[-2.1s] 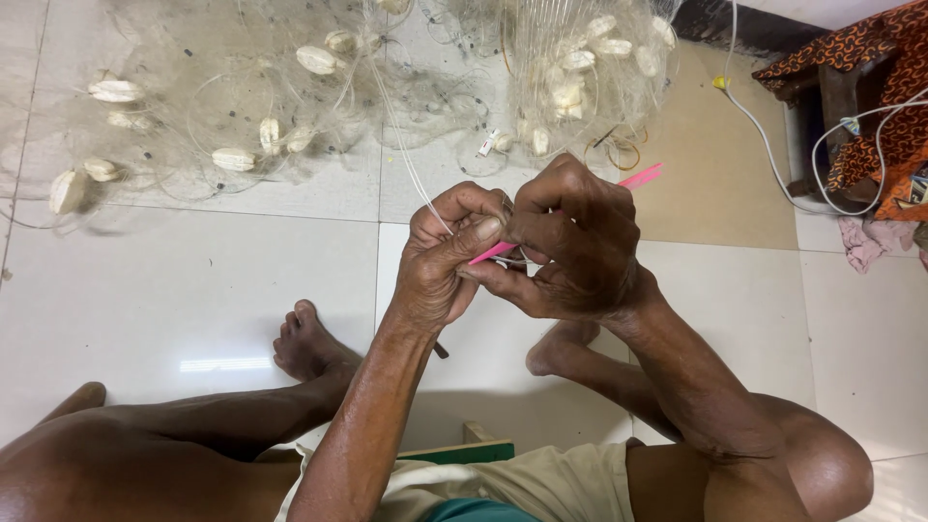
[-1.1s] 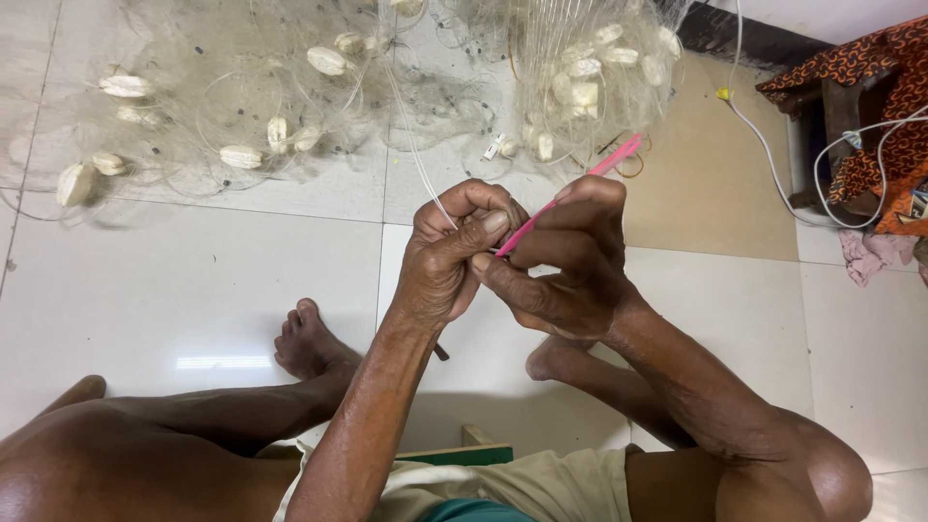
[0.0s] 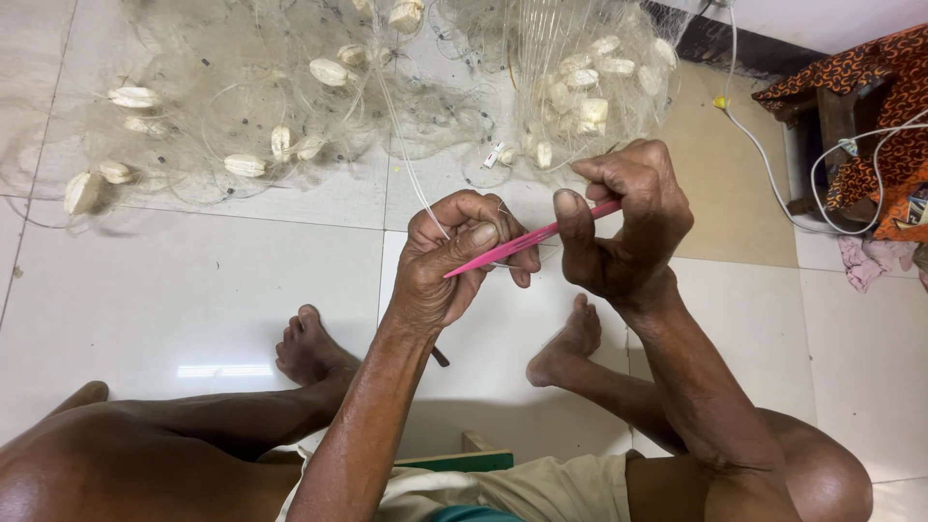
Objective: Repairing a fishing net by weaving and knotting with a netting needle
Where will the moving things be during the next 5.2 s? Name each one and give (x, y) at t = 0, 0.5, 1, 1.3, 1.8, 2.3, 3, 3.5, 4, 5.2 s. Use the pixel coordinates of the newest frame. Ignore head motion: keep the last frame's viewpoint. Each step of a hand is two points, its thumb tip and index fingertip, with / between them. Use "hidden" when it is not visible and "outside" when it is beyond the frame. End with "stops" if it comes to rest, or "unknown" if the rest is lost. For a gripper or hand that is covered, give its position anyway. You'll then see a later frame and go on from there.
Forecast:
pink netting needle: (539, 235) (515, 241) (496, 270) (446, 389) (528, 304) (606, 221) (593, 190) (525, 306) (507, 308) (494, 299)
translucent fishing net with white floats: (365, 113) (358, 114) (367, 112) (371, 111) (379, 110) (388, 110) (390, 106) (402, 99) (416, 99) (420, 99)
left hand: (494, 228)/(505, 229) (503, 223)/(513, 221) (500, 232)/(514, 229) (501, 223)/(510, 228) (504, 219)/(513, 218) (507, 223)/(512, 225) stops
right hand: (562, 198)/(576, 170) (478, 279)/(478, 248) (441, 313)/(447, 326) (414, 516)/(384, 494) (480, 272)/(524, 231) (535, 219)/(533, 232) (517, 199)/(518, 220) (486, 270)/(486, 272) (477, 272)/(472, 268) (464, 262)/(458, 258)

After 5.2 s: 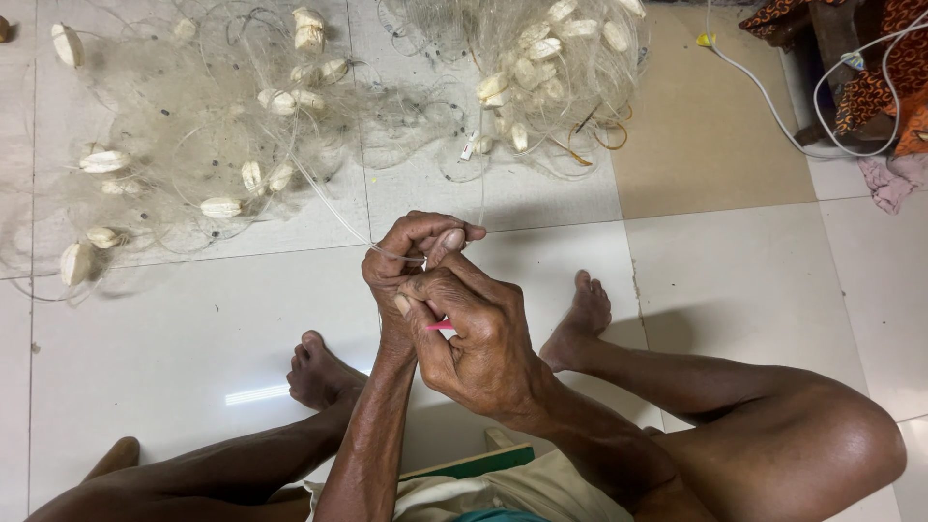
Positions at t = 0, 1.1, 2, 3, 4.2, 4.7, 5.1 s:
pink netting needle: (442, 326) (621, 203) (479, 149) (491, 151) (490, 154) (499, 175) (506, 172)
translucent fishing net with white floats: (331, 130) (303, 146) (296, 148) (303, 145) (314, 138) stops
left hand: (465, 236)/(461, 232) (411, 241)/(416, 241) (410, 246)/(420, 248) (424, 233)/(430, 231) (421, 237)/(422, 233) stops
right hand: (405, 293)/(396, 291) (545, 189)/(545, 208) (393, 116)/(403, 149) (409, 114)/(412, 138) (414, 109)/(409, 134) (428, 140)/(415, 163) (439, 130)/(422, 148)

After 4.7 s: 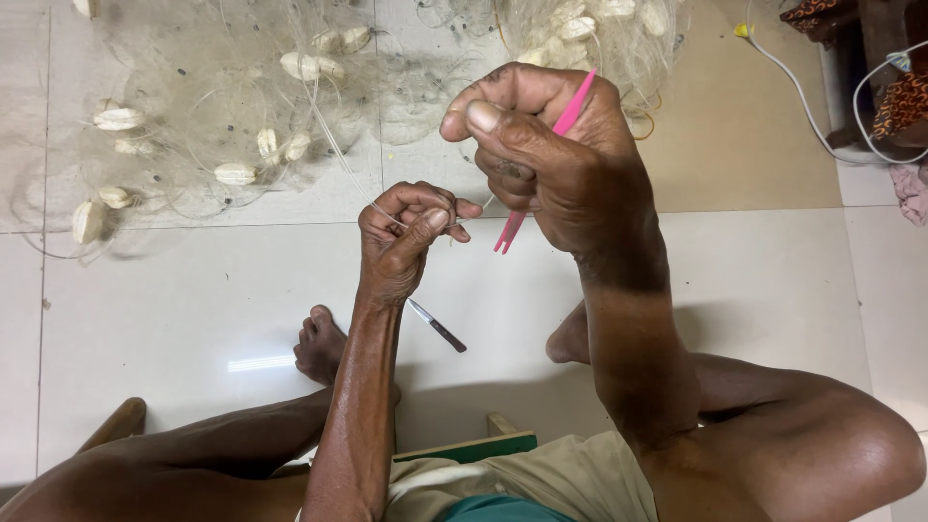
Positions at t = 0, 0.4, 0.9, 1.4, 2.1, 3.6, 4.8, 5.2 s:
pink netting needle: (545, 157) (553, 154) (528, 253) (399, 375) (577, 333) (743, 220) (699, 210) (665, 168)
left hand: (444, 216)/(445, 212) (446, 216)/(447, 214) (447, 216)/(446, 210) (471, 223)/(471, 217) (445, 211)/(471, 215) (421, 205)/(451, 208) (399, 197)/(429, 194) (397, 194)/(428, 194)
right hand: (474, 113)/(455, 138) (485, 103)/(463, 122) (442, 229)/(420, 233) (350, 352)/(339, 312) (541, 303)/(504, 281) (838, 189)/(840, 158) (730, 169)/(697, 146) (665, 175)/(659, 149)

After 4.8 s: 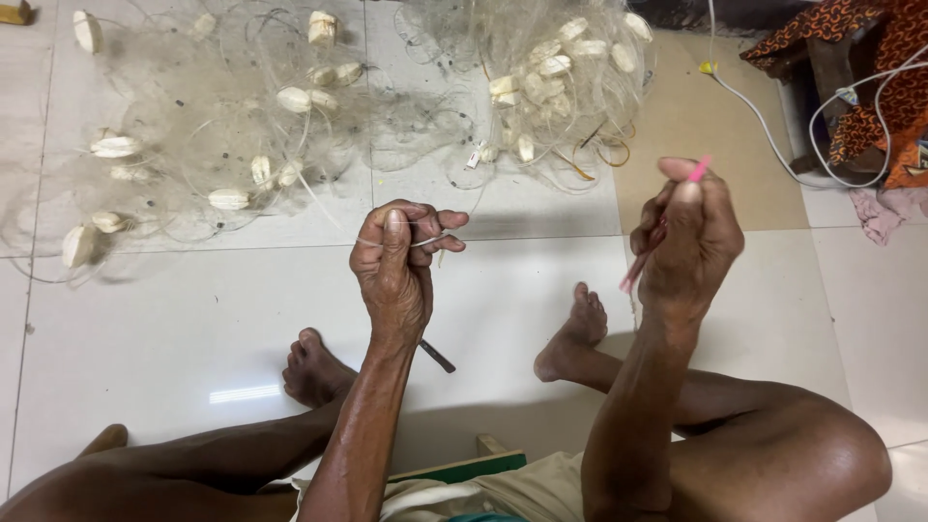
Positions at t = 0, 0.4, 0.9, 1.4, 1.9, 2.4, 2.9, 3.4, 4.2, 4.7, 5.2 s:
pink netting needle: (667, 225) (635, 188) (604, 190) (583, 230) (577, 252) (558, 238) (549, 224) (557, 241) (528, 247) (417, 367) (497, 265)
translucent fishing net with white floats: (344, 133) (331, 133) (331, 134) (338, 132) (329, 132) (329, 134) stops
left hand: (391, 216)/(420, 213) (390, 213)/(419, 213) (416, 222)/(446, 220) (435, 237)/(466, 234) (425, 239)/(455, 233) (427, 243)/(463, 232) (417, 243)/(454, 233) (434, 251)/(465, 239) (447, 250)/(477, 246) (448, 239)/(477, 238) (442, 233)/(470, 225)
right hand: (691, 187)/(661, 168) (635, 194)/(629, 171) (600, 193)/(589, 204) (551, 233)/(536, 226) (540, 283)/(562, 262) (520, 228)/(540, 232) (556, 230)/(556, 230) (510, 247)/(520, 240) (467, 259)/(447, 262) (363, 511)/(362, 490) (507, 274)/(501, 260)

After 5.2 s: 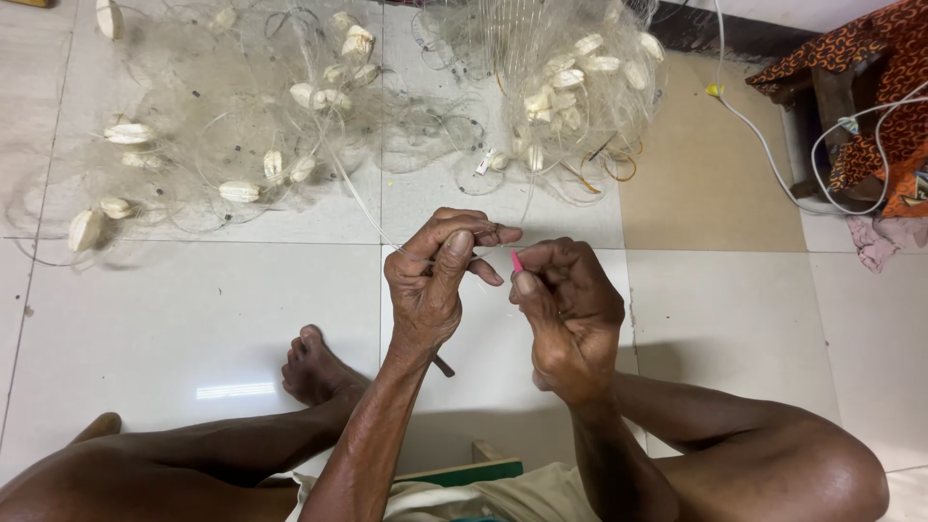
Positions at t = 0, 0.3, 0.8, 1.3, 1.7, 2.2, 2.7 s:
pink netting needle: (518, 267) (487, 283) (514, 256) (572, 260) (600, 333) (601, 319) (624, 270)
left hand: (465, 232)/(491, 226) (459, 228)/(488, 225) (479, 234)/(503, 230) (475, 228)/(499, 223) (457, 221)/(482, 216) (440, 212)/(466, 206) (457, 224)/(472, 214)
right hand: (527, 276)/(521, 262) (496, 288)/(492, 275) (526, 263)/(525, 246) (566, 271)/(533, 249) (668, 293)/(632, 283) (539, 338)/(523, 330) (555, 250)/(516, 260)

